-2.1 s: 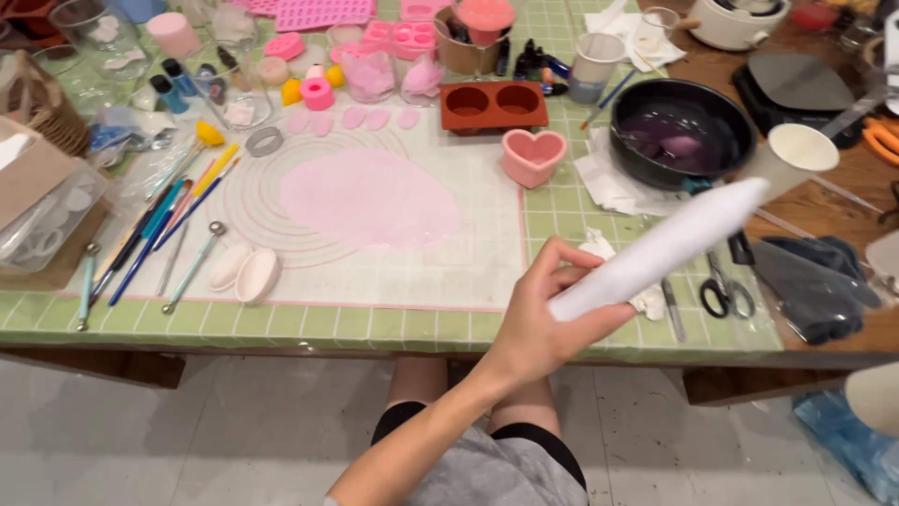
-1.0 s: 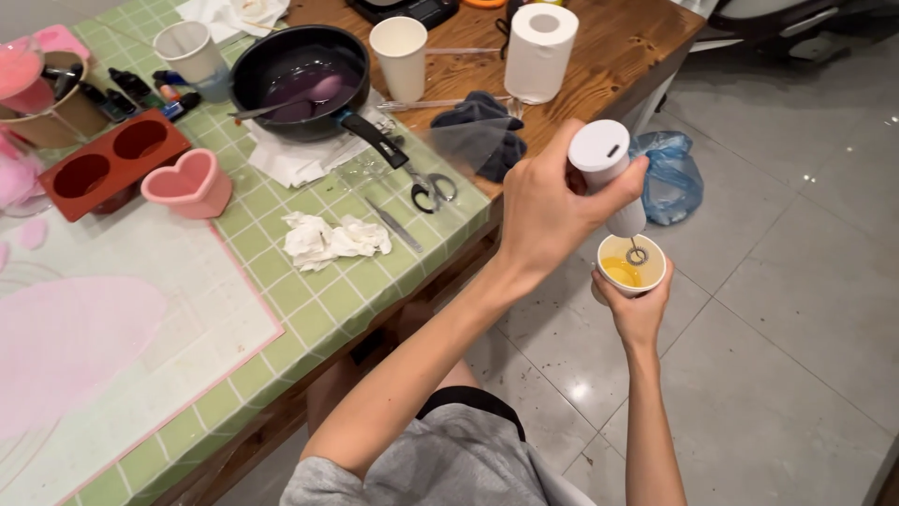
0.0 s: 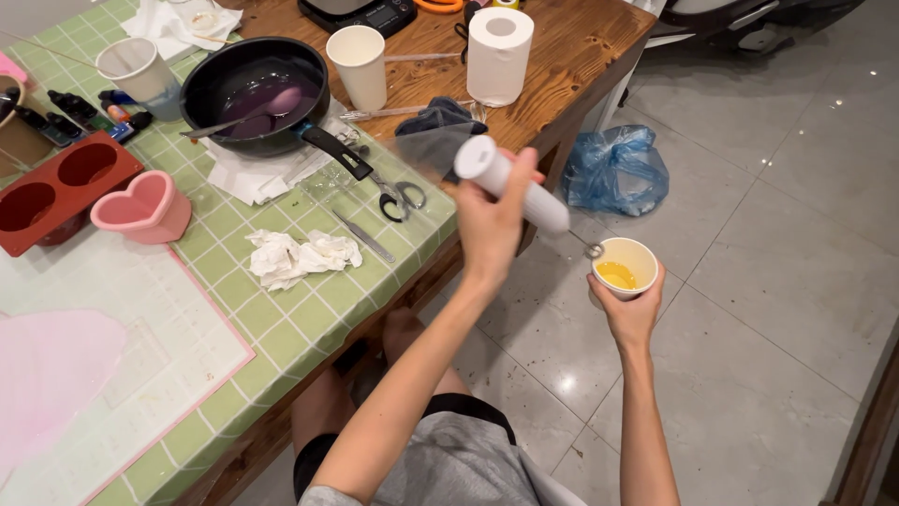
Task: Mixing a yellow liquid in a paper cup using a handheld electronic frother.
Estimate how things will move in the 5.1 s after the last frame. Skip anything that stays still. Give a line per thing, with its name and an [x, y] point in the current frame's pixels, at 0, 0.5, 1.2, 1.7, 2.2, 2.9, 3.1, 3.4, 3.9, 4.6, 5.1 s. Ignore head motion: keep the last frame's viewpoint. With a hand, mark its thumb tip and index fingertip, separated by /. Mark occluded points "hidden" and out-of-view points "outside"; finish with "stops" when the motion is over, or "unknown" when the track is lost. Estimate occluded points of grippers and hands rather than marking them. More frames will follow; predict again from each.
white handheld electric frother: [514, 187] [614, 200] [613, 213] [624, 217] [628, 217] [667, 219] [666, 221] [649, 225] [637, 228] stops
paper cup with yellow liquid: [624, 270] [610, 277] [622, 275] [626, 278] [634, 276] [670, 282] [663, 284] [650, 285] [639, 287] stops
left hand: [527, 157]/[522, 163] [655, 199]/[634, 180] [646, 209]/[628, 198] [657, 214]/[638, 200] [662, 215]/[640, 199] [704, 223]/[677, 204] [700, 227]/[676, 201] [681, 232]/[660, 204] [668, 234]/[646, 206] [660, 233]/[642, 205] [659, 233]/[639, 204]
right hand: [591, 276]/[639, 253] [573, 280]/[618, 250] [583, 280]/[629, 252] [587, 278]/[634, 253] [595, 277]/[644, 254] [630, 277]/[686, 261] [627, 281]/[680, 265] [614, 283]/[666, 266] [602, 286]/[653, 266] stops

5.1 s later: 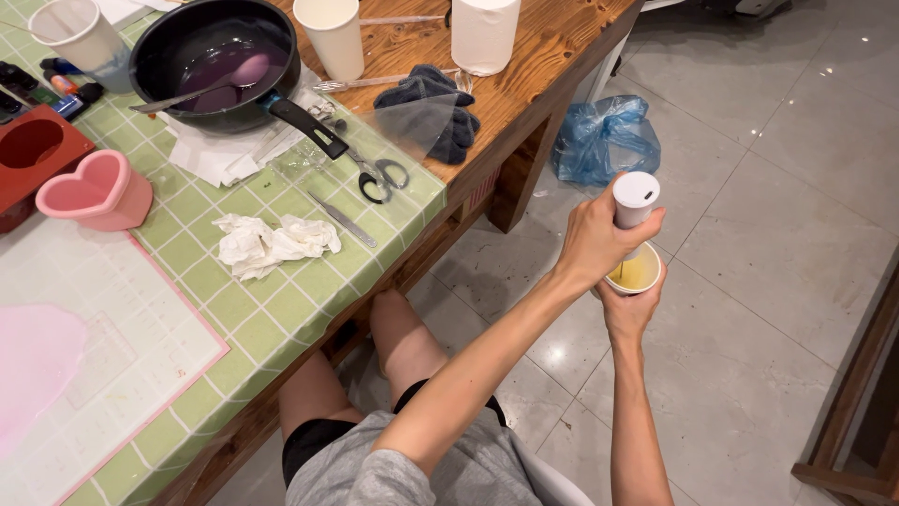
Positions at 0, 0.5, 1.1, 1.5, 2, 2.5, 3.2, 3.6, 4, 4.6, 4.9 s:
white handheld electric frother: [632, 209] [633, 208] [633, 207] [631, 207] [627, 207] [626, 210] [620, 226] [602, 246] [600, 255] [581, 249] [571, 247]
paper cup with yellow liquid: [632, 270] [634, 269] [631, 270] [630, 270] [628, 269] [626, 270] [624, 278] [617, 286] [617, 287] [614, 276] [608, 274]
left hand: [662, 216]/[642, 184] [665, 216]/[643, 179] [665, 213]/[643, 180] [662, 215]/[639, 179] [657, 213]/[637, 184] [656, 214]/[637, 184] [649, 230]/[631, 209] [632, 245]/[611, 237] [629, 254]/[607, 248] [613, 248]/[596, 245] [603, 244]/[586, 245]
right hand: [593, 270]/[646, 247] [594, 270]/[647, 247] [592, 270]/[644, 248] [591, 270]/[642, 248] [589, 269]/[640, 248] [588, 270]/[637, 249] [586, 276]/[633, 253] [579, 280]/[621, 258] [579, 280]/[621, 260] [580, 273]/[622, 254] [572, 275]/[616, 253]

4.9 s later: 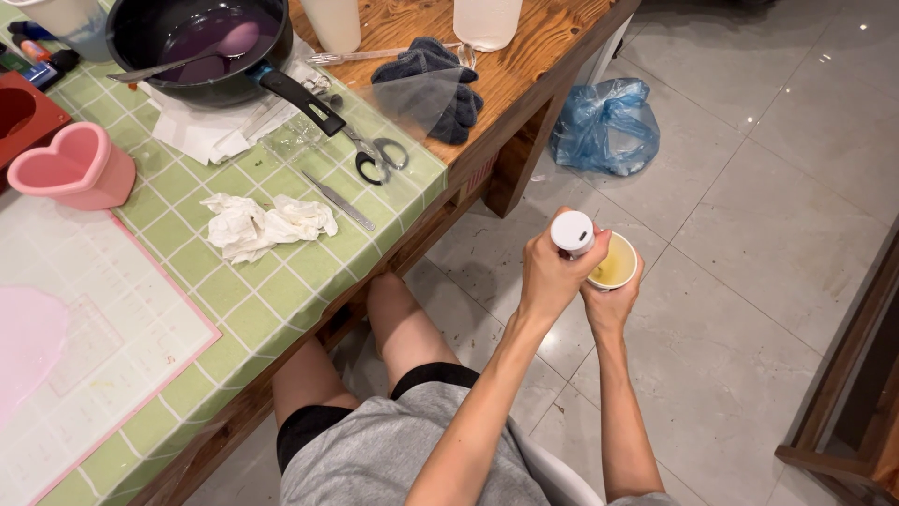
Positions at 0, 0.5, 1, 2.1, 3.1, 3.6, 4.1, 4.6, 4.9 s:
white handheld electric frother: [575, 238] [560, 243] [549, 244] [567, 252] [532, 246] [498, 241] [498, 238] [507, 242] [508, 240]
paper cup with yellow liquid: [611, 264] [602, 264] [593, 264] [611, 266] [587, 252] [568, 244] stops
left hand: [608, 235]/[590, 236] [594, 238]/[578, 240] [583, 237]/[566, 236] [602, 244]/[585, 245] [560, 233]/[548, 233] [524, 226]/[512, 227] [526, 225]/[514, 226] [535, 228]/[523, 229] [536, 227]/[524, 229]
right hand: [574, 265]/[620, 243] [563, 267]/[611, 243] [556, 268]/[602, 243] [572, 269]/[623, 243] [551, 260]/[600, 231] [534, 257]/[579, 222] stops

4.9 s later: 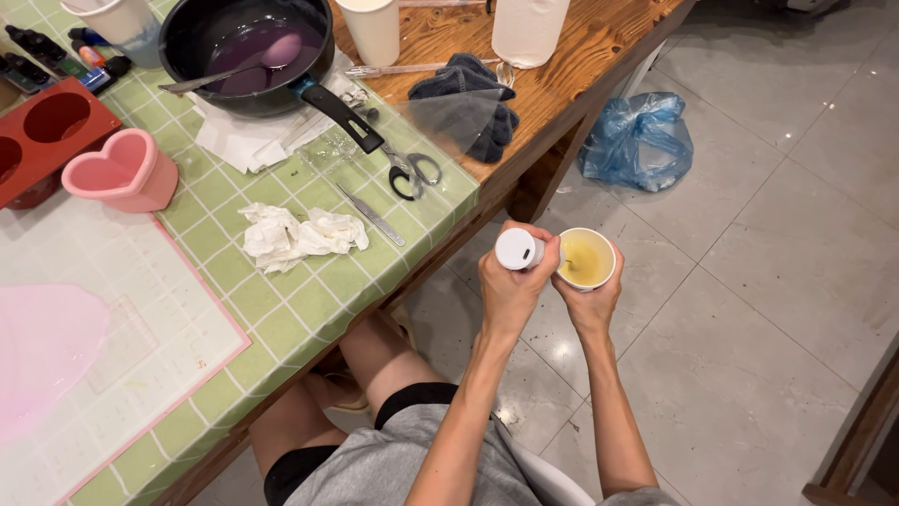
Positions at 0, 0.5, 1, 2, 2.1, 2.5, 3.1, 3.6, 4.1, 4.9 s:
white handheld electric frother: [528, 252] [531, 255] [542, 252] [547, 251] [549, 251] [555, 247] [551, 246] [551, 245] [550, 245] [544, 244]
left hand: [558, 241]/[545, 241] [563, 244]/[549, 245] [573, 246]/[556, 246] [579, 246]/[557, 245] [579, 246]/[557, 245] [585, 243]/[559, 245] [582, 243]/[560, 245] stops

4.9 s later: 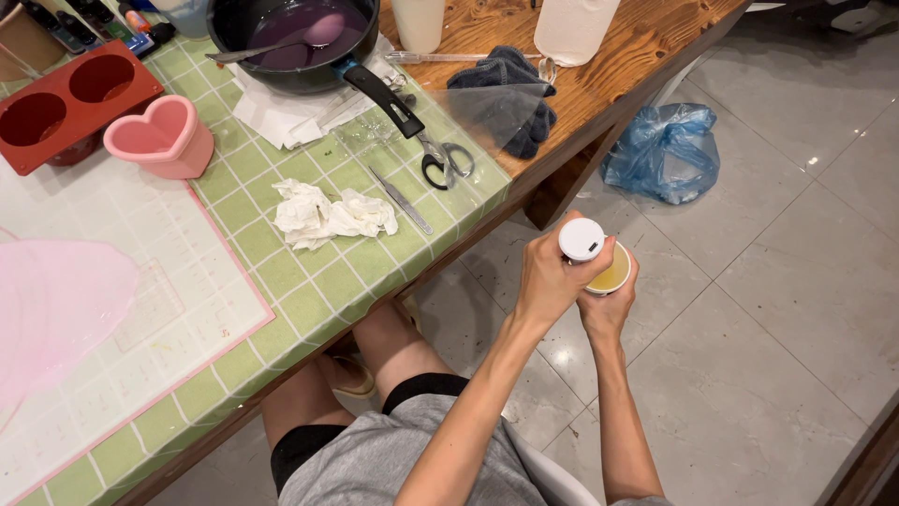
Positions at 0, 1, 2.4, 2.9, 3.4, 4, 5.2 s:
white handheld electric frother: [582, 245] [579, 246] [578, 246] [577, 247] [582, 243] [610, 228] [636, 236]
left hand: [615, 245]/[591, 243] [613, 244]/[589, 245] [611, 244]/[587, 242] [610, 244]/[586, 242] [615, 243]/[592, 240] [639, 232]/[625, 215] [658, 248]/[647, 215]
right hand: [570, 274]/[616, 245] [567, 274]/[613, 245] [566, 275]/[612, 245] [565, 274]/[612, 244] [567, 274]/[615, 245] [583, 273]/[634, 250] [577, 273]/[628, 248]

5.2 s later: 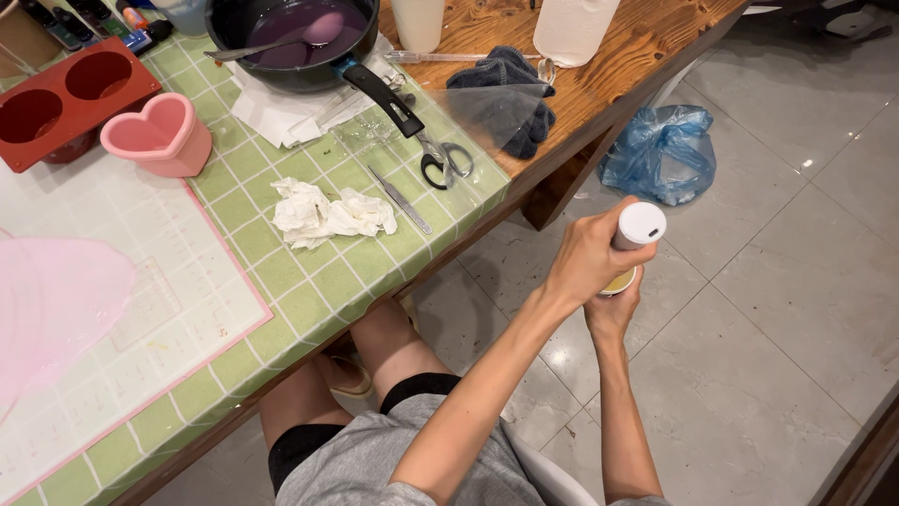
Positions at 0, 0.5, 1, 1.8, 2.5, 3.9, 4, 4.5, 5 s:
white handheld electric frother: [635, 233] [636, 236] [635, 236] [635, 239] [610, 209] [605, 210] stops
paper cup with yellow liquid: [617, 281] [618, 283] [621, 281] [621, 282] [604, 266] stops
left hand: [657, 245]/[646, 213] [658, 251]/[643, 223] [657, 250]/[640, 223] [652, 260]/[641, 213] [629, 237]/[614, 187] [629, 234]/[615, 194] [629, 232]/[615, 196] [624, 228]/[614, 200] [627, 228]/[614, 189]
right hand: [577, 271]/[627, 246] [577, 272]/[634, 242] [579, 271]/[637, 243] [580, 272]/[637, 244] [559, 265]/[614, 240] stops

